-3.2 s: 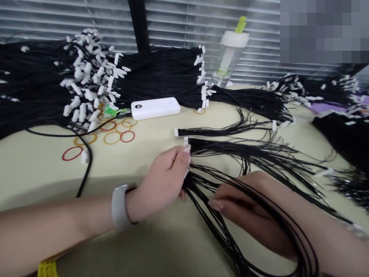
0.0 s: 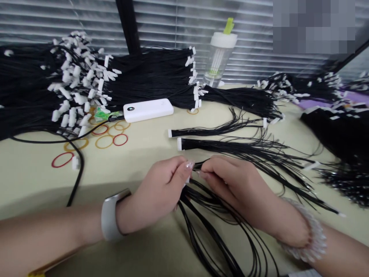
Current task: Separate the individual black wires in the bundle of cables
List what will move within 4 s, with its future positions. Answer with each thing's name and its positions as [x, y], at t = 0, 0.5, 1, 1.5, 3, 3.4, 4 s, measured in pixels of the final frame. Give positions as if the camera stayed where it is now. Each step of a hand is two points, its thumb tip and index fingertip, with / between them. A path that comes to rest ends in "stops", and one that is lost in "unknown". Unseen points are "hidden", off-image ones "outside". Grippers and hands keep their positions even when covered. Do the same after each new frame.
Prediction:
looped black wire bundle with white connector: [216, 206] [217, 209] [218, 191] [218, 190] [222, 196] [223, 196] [216, 203]
left hand: [192, 163]/[184, 184] [194, 164]/[185, 184] [186, 151]/[182, 172] [187, 153]/[183, 172] [189, 158]/[182, 177] [187, 157]/[183, 178] [190, 159]/[183, 182]
right hand: [208, 174]/[204, 179] [203, 177]/[203, 183] [230, 212]/[266, 213] [198, 195]/[199, 207] unknown

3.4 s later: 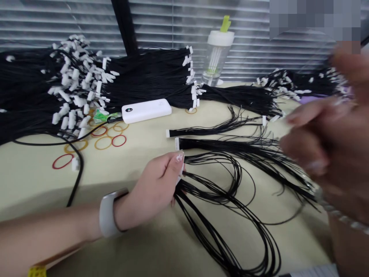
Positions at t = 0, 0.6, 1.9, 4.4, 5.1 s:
looped black wire bundle with white connector: [218, 195] [211, 202] [195, 214] [215, 193] [213, 196]
left hand: [183, 156]/[179, 177] [185, 159]/[179, 181] [191, 162]/[183, 183] [185, 156]/[180, 176] [184, 156]/[181, 176]

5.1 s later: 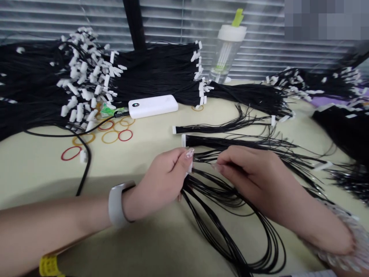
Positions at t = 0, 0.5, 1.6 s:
right hand: [223, 167]/[223, 173] [218, 173]/[219, 181] [217, 166]/[228, 181]

